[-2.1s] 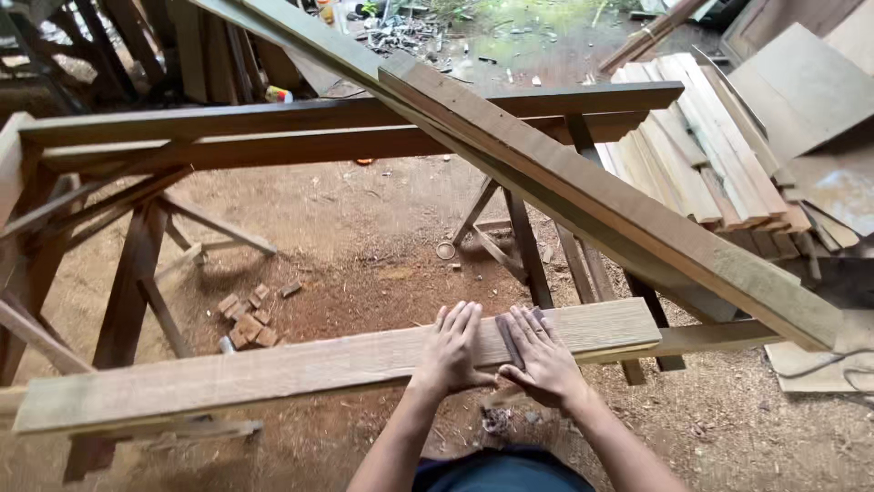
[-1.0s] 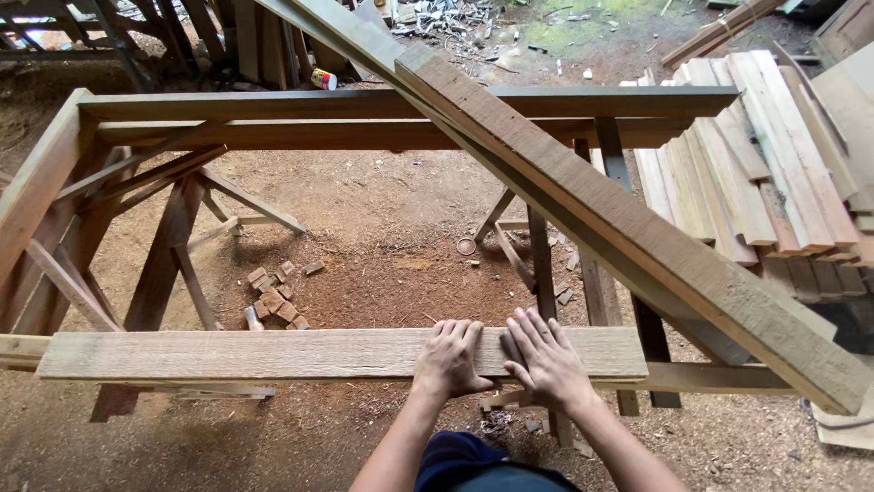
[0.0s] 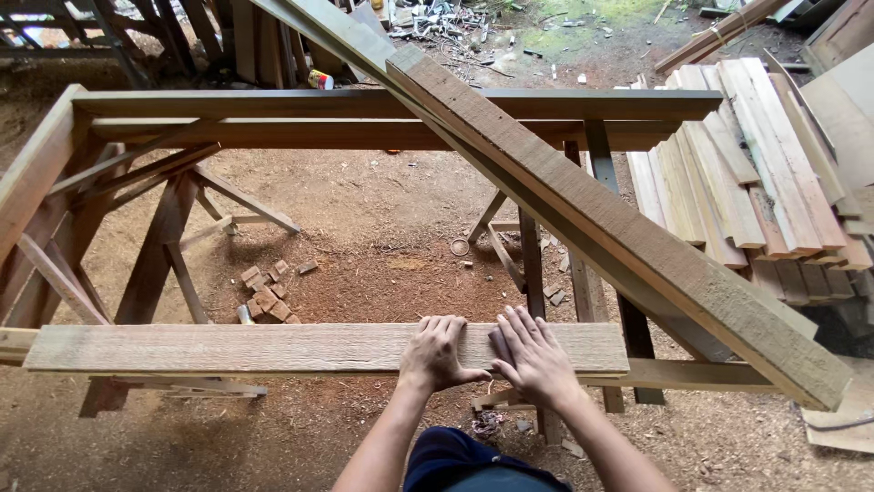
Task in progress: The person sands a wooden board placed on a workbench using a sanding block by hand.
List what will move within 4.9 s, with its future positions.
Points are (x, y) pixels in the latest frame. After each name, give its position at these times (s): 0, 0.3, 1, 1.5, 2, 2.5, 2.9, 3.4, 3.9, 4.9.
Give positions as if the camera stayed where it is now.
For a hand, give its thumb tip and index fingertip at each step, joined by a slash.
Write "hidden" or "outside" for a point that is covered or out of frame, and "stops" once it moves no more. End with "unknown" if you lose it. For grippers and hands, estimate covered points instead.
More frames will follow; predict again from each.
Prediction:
gray-purple sanding block: (512, 342) (571, 320) (515, 329) (562, 318) (587, 306) (585, 316) (572, 326) (581, 327) (597, 333) (535, 339)
left hand: (488, 377)/(461, 323) (490, 373)/(459, 325) (490, 369)/(458, 317) (520, 372)/(501, 292) (525, 366)/(495, 314) (520, 367)/(491, 310) (524, 370)/(494, 308) (522, 373)/(495, 314) (526, 374)/(496, 316) (519, 379)/(490, 309)
right hand: (497, 356)/(510, 313) (543, 322)/(568, 286) (493, 342)/(516, 301) (540, 323)/(563, 294) (569, 308)/(590, 281) (560, 319)/(583, 289) (556, 325)/(577, 293) (558, 328)/(569, 296) (575, 332)/(585, 302) (518, 356)/(519, 318)

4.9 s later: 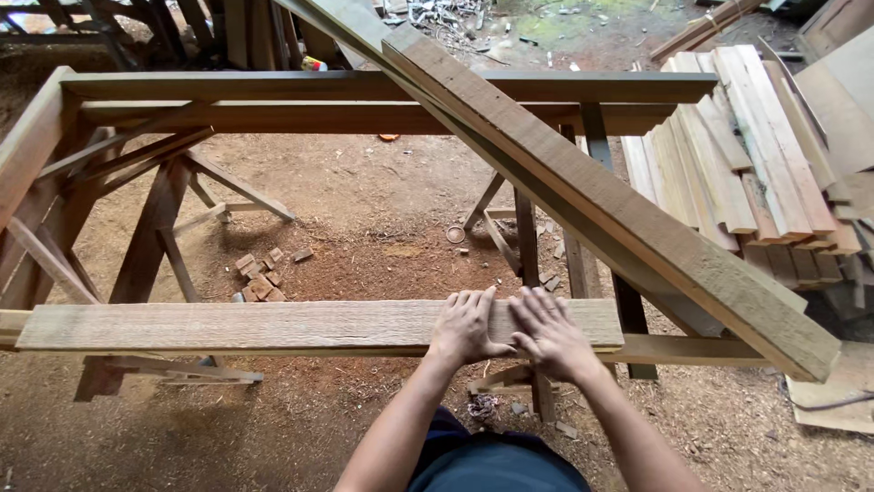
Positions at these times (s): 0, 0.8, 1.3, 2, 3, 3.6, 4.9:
gray-purple sanding block: (531, 316) (547, 324) (508, 324) (479, 312) (442, 296) (425, 307) (425, 320)
left hand: (515, 355)/(488, 287) (422, 362)/(396, 282) (405, 364)/(380, 274) (385, 354)/(356, 305) (373, 346)/(350, 295) (371, 351)/(348, 298) (381, 365)/(361, 304)
right hand: (515, 332)/(517, 296) (526, 331)/(543, 297) (497, 327)/(498, 307) (456, 313)/(483, 287) (399, 303)/(429, 271) (383, 333)/(405, 283) (415, 330)/(413, 308)

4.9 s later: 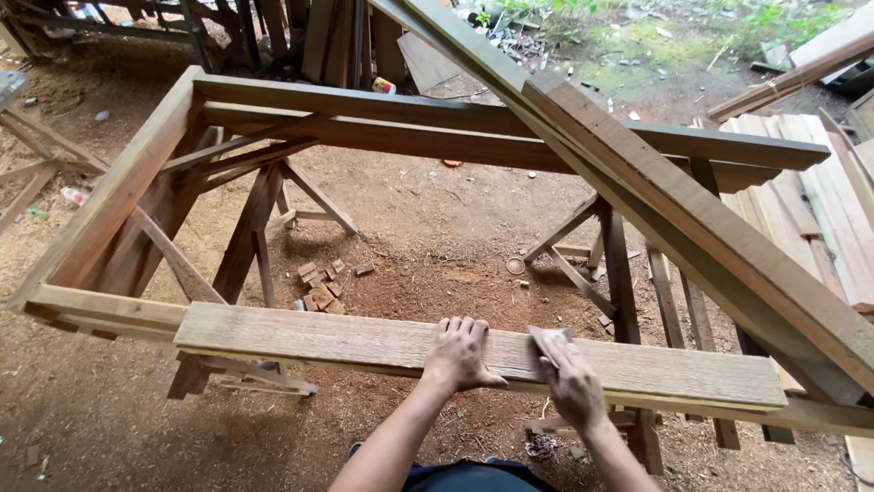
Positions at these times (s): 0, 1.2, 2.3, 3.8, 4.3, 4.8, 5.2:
gray-purple sanding block: (552, 346) (451, 323) (451, 318) (307, 318) (357, 307) (383, 314) (346, 306)
left hand: (507, 387)/(478, 323) (347, 361)/(327, 291) (350, 359)/(335, 301) (290, 349)/(277, 302) (293, 349)/(284, 304) (303, 347)/(291, 298) (242, 322)/(218, 251)
right hand: (541, 354)/(536, 332) (437, 338)/(437, 309) (444, 333)/(436, 305) (304, 340)/(301, 311) (348, 323)/(345, 296) (378, 330)/(372, 295) (331, 328)/(334, 296)

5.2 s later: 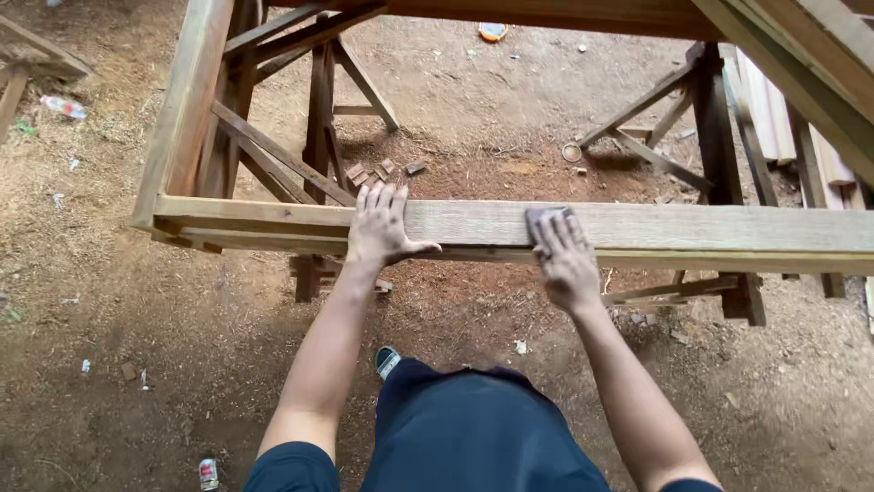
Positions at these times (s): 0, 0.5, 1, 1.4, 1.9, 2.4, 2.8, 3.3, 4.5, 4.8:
gray-purple sanding block: (550, 227) (504, 233) (458, 242) (458, 243) (522, 236) (429, 225) (394, 226) (375, 245) (486, 261) (518, 249)
left hand: (439, 249)/(403, 176) (443, 275)/(409, 213) (448, 278)/(415, 225) (445, 267)/(423, 222) (414, 284)/(391, 205) (417, 262)/(385, 202) (408, 251)/(389, 199) (399, 264)/(387, 218) (443, 241)/(428, 222) (447, 241)/(434, 233)
right hand: (533, 250)/(534, 217) (487, 253)/(495, 223) (450, 263)/(442, 236) (447, 260)/(446, 229) (502, 245)/(518, 227) (424, 246)/(426, 218) (375, 250)/(386, 221) (372, 270)/(371, 243) (486, 284)/(484, 257) (515, 272)/(514, 246)

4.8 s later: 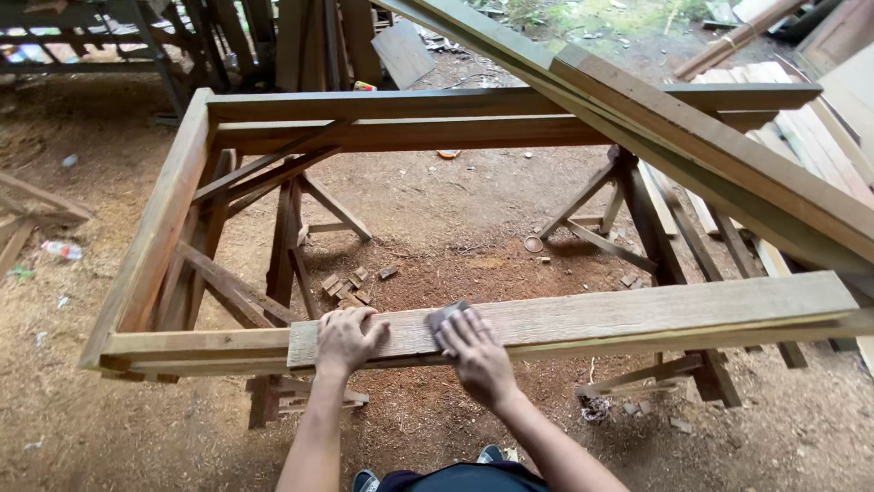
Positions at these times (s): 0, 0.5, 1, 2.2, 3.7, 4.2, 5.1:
gray-purple sanding block: (449, 325) (448, 325) (458, 320) (468, 325) (593, 303) (570, 319) (530, 307)
left hand: (384, 322)/(374, 314) (373, 307)/(372, 311) (389, 313)/(373, 303) (428, 313)/(399, 287) (466, 312)/(452, 309) (464, 312)/(449, 306) (468, 313)/(452, 301)
right hand: (447, 349)/(447, 322) (453, 348)/(441, 323) (455, 341)/(447, 320) (462, 355)/(461, 325) (578, 321)/(579, 298) (562, 347)/(561, 323) (536, 323)/(541, 302)

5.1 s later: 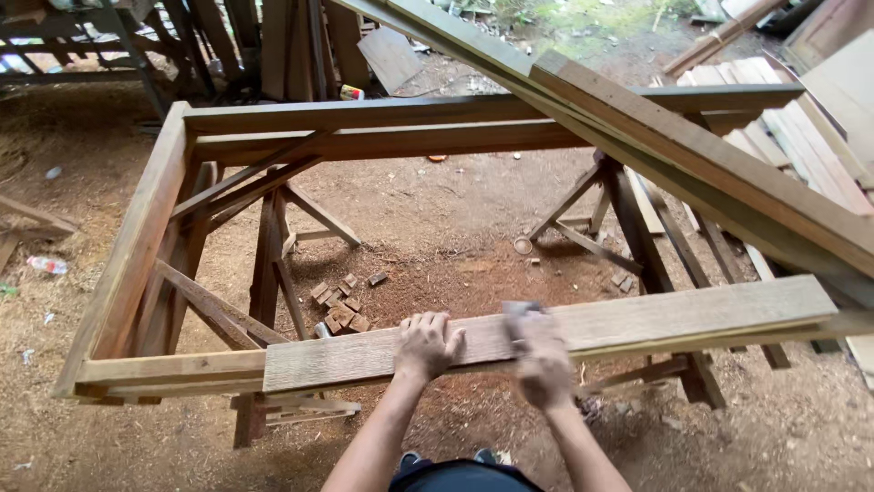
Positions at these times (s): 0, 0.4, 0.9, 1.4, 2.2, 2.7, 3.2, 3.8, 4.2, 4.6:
gray-purple sanding block: (523, 321) (568, 309) (577, 323) (591, 349) (639, 308) (656, 314) (652, 323) (664, 317) (661, 325) (672, 312)
left hand: (461, 330)/(445, 316) (467, 340)/(453, 310) (484, 331)/(468, 320) (492, 330)/(481, 338) (552, 334)/(537, 320) (547, 331)/(531, 327) (555, 323)/(526, 328) (547, 333)/(538, 331) (564, 319)/(552, 333) unknown
right hand: (529, 338)/(534, 316) (571, 326)/(557, 296) (587, 342)/(565, 311) (602, 368)/(590, 341) (632, 331)/(630, 310) (646, 333)/(656, 316) (648, 344)/(648, 326) (655, 342)/(656, 324) (650, 357)/(653, 330) (671, 332)/(671, 317)

